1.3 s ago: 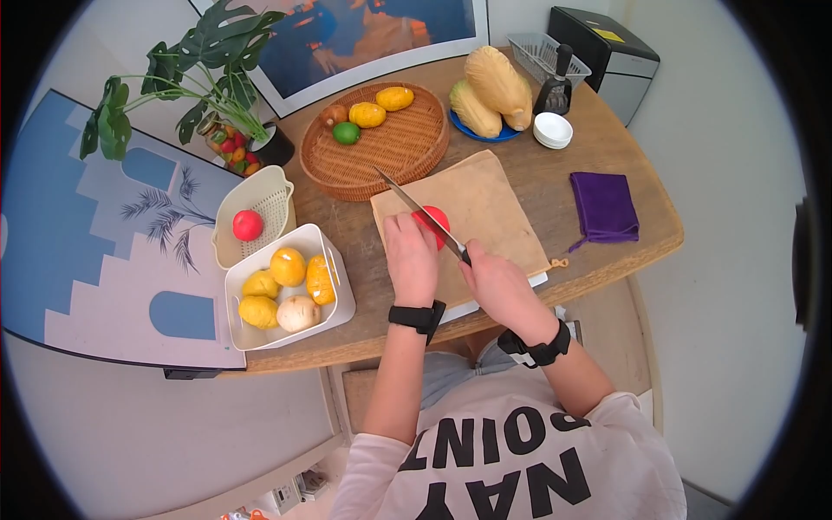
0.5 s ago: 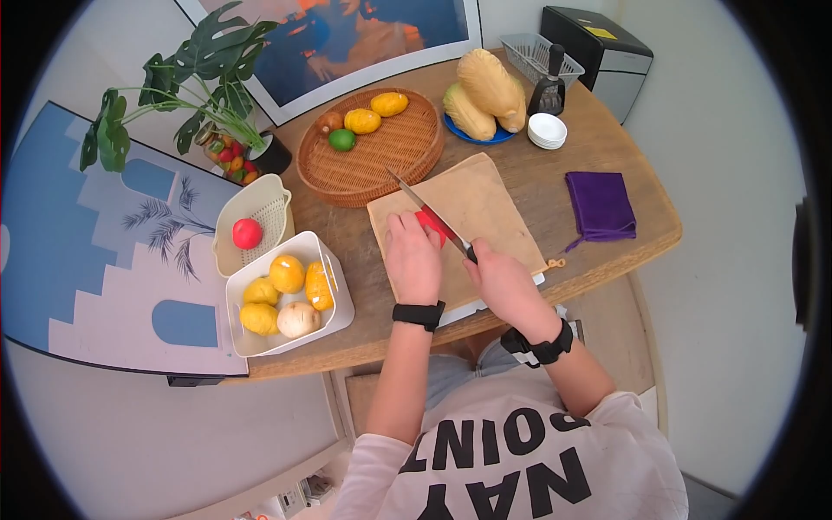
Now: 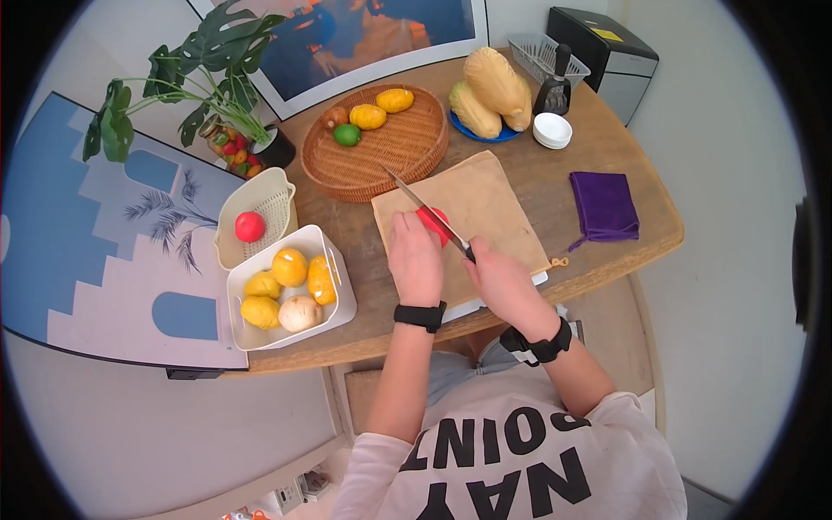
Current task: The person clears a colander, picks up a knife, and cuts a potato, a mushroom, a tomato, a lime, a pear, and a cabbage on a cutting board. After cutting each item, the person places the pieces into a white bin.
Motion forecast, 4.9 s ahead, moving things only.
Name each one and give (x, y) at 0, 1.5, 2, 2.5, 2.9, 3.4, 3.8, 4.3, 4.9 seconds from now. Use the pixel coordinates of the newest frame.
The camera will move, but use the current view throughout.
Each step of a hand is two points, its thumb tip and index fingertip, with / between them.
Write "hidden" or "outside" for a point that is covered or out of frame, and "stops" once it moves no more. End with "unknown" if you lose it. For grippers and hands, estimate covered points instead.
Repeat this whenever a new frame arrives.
kitchen knife with black handle: (434, 218) (424, 231) (460, 210) (452, 198) (439, 212) (433, 210) (435, 216) (432, 217) (460, 212)
left hand: (427, 233)/(418, 226) (409, 243)/(398, 234) (433, 234)/(431, 209) (439, 227)/(429, 223) (430, 228)/(423, 224) (428, 229)/(420, 225) (428, 230)/(421, 225) (431, 232)/(420, 223) (446, 232)/(426, 215)
right hand: (467, 261)/(479, 256) (462, 269)/(473, 263) (487, 254)/(501, 251) (477, 252)/(488, 247) (470, 259)/(482, 254) (467, 261)/(479, 255) (469, 262)/(481, 257) (470, 264)/(478, 255) (486, 253)/(493, 244)

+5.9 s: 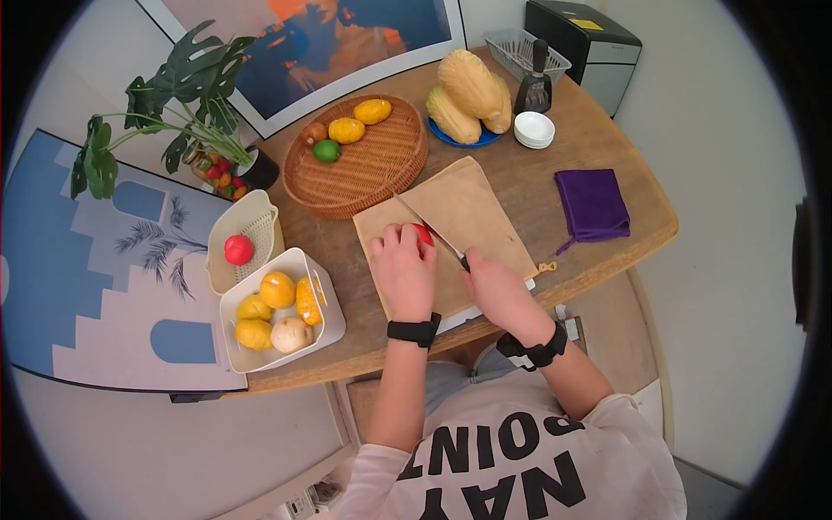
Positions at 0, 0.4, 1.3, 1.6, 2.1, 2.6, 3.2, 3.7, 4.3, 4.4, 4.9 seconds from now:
kitchen knife with black handle: (434, 234) (429, 232) (416, 238) (409, 236) (400, 243) (393, 235) (418, 212) (444, 225) stops
red tomato: (415, 242) (417, 240) (411, 244) (409, 245) (410, 246) (411, 243) (415, 240) (319, 217) (257, 233) stops
left hand: (422, 246)/(415, 237) (420, 244)/(413, 238) (414, 249)/(405, 248) (411, 253)/(403, 254) (407, 257)/(399, 257) (405, 260)/(399, 262) (418, 252)/(398, 224) (336, 229)/(305, 193) (267, 251)/(229, 223) (287, 269)/(249, 231) (437, 279)/(427, 272)
right hand: (464, 271)/(476, 266) (461, 272)/(471, 266) (452, 276)/(463, 270) (447, 277)/(458, 271) (441, 284)/(450, 275) (439, 281)/(448, 269) (451, 265)/(461, 255) (469, 261)/(480, 256) stops

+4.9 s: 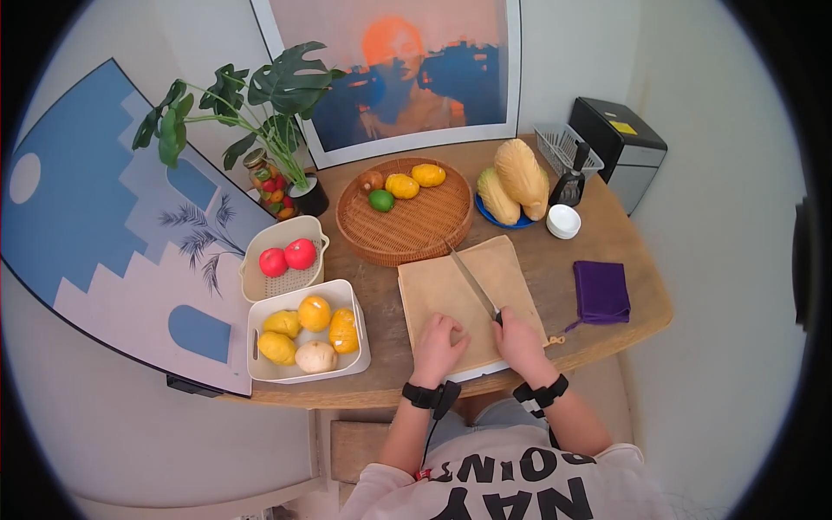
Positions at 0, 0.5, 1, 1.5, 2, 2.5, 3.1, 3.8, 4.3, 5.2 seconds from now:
kitchen knife with black handle: (477, 287) (477, 286) (479, 287) (478, 285) (479, 285) (481, 290) (477, 302) (479, 304) (470, 300) (470, 303)
green lime: (381, 200) (381, 200) (381, 200) (382, 194) (436, 207) (470, 312) (470, 314) (468, 311) stops
left hand: (465, 335)/(458, 328) (465, 337)/(458, 336) (446, 284)/(437, 269) (397, 213)/(391, 199) (443, 216)/(431, 194) (473, 326)/(472, 300) (471, 322)/(470, 314) (470, 314)/(466, 310) stops
right hand: (495, 324)/(505, 322) (495, 325)/(505, 322) (496, 324)/(506, 321) (497, 324)/(506, 321) (497, 322)/(505, 320) (496, 322)/(504, 320) (496, 339)/(504, 334) (500, 345)/(508, 341) (493, 339)/(502, 335) (490, 341)/(499, 338)

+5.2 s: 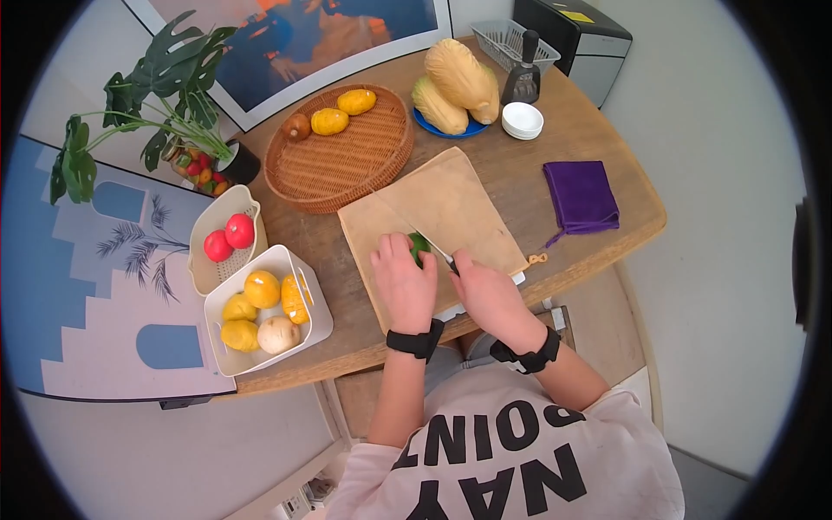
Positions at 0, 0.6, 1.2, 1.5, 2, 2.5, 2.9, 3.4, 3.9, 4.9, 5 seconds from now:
kitchen knife with black handle: (421, 237) (411, 237) (431, 222) (434, 232) (436, 229) (425, 221) (421, 221) (419, 226) (415, 220) (410, 229) (407, 225)
left hand: (420, 255)/(410, 249) (415, 256)/(405, 250) (411, 258)/(411, 243) (419, 260)/(416, 240) (429, 245)/(424, 231) (426, 245)/(417, 234) (420, 247)/(413, 236) (416, 249)/(408, 242) (415, 248)/(406, 246) (406, 248)/(400, 248) (405, 249)/(399, 249)

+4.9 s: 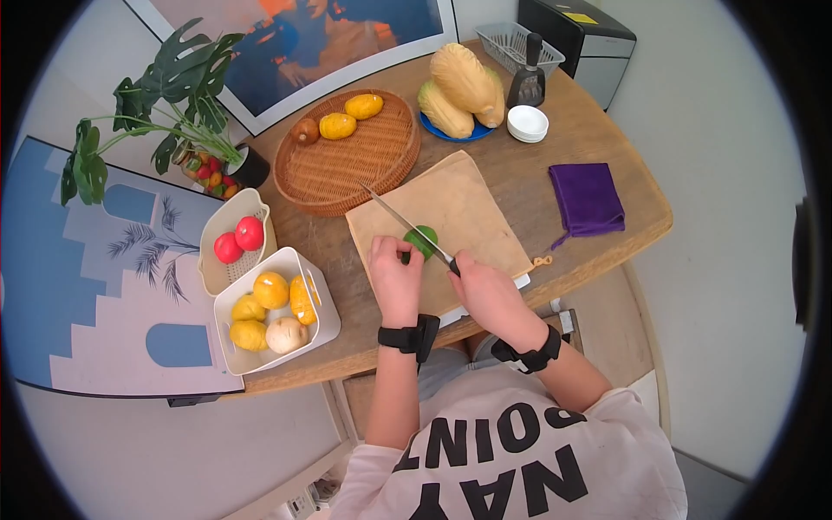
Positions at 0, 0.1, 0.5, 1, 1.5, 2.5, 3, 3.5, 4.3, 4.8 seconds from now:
kitchen knife with black handle: (416, 231) (413, 227) (416, 230) (416, 233) (409, 232) (410, 238) (413, 227) (435, 220) (425, 225) (418, 230)
left hand: (412, 250)/(406, 250) (412, 251)/(405, 251) (413, 254)/(406, 253) (411, 254)/(404, 249) (408, 255)/(403, 254) (404, 251)/(399, 252) (405, 252)/(396, 253) (421, 257)/(411, 233) (419, 261)/(409, 252) (416, 260)/(405, 253)
right hand: (452, 276)/(464, 269) (452, 276)/(465, 268) (453, 277)/(465, 270) (453, 275)/(467, 270) (448, 280)/(462, 275) (450, 280)/(463, 276) (453, 277)/(466, 270) (469, 271)/(482, 267) (458, 275)/(472, 267) (452, 278)/(465, 272)

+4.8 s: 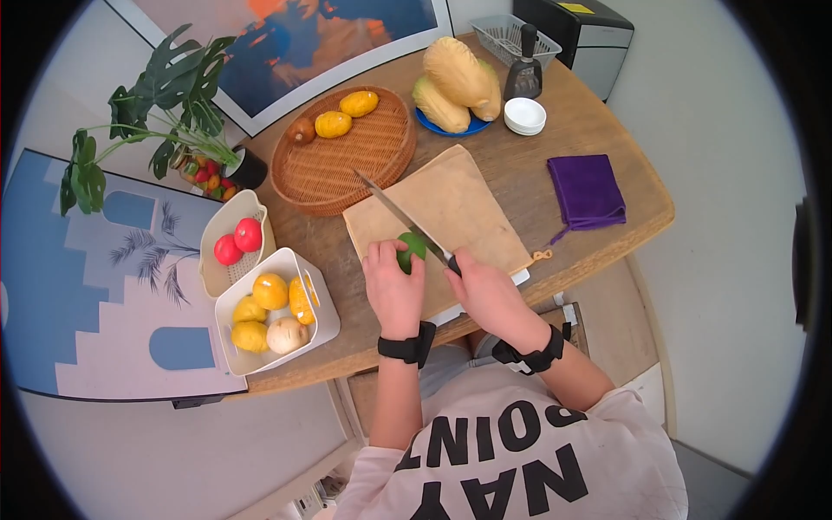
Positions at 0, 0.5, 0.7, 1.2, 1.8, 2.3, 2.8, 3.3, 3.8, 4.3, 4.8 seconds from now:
kitchen knife with black handle: (413, 227) (408, 235) (406, 235) (407, 238) (403, 242) (401, 241) (435, 226) stops
green lime: (410, 250) (407, 250) (406, 251) (407, 251) (406, 248) (406, 248) (429, 245) (273, 304) (252, 312) stops
left hand: (412, 258)/(401, 251) (408, 257)/(395, 252) (407, 260)/(395, 257) (406, 260)/(396, 255) (406, 260)/(395, 262) (410, 262)/(399, 263) (433, 271)/(422, 234) (284, 317)/(245, 294) (319, 177)/(299, 148) (327, 135)/(338, 105) (353, 139)/(338, 113)
right hand: (449, 276)/(462, 269) (446, 278)/(460, 270) (446, 280)/(462, 273) (446, 279)/(459, 271) (444, 281)/(459, 273) (446, 284)/(460, 277) (469, 264)/(480, 257) stops

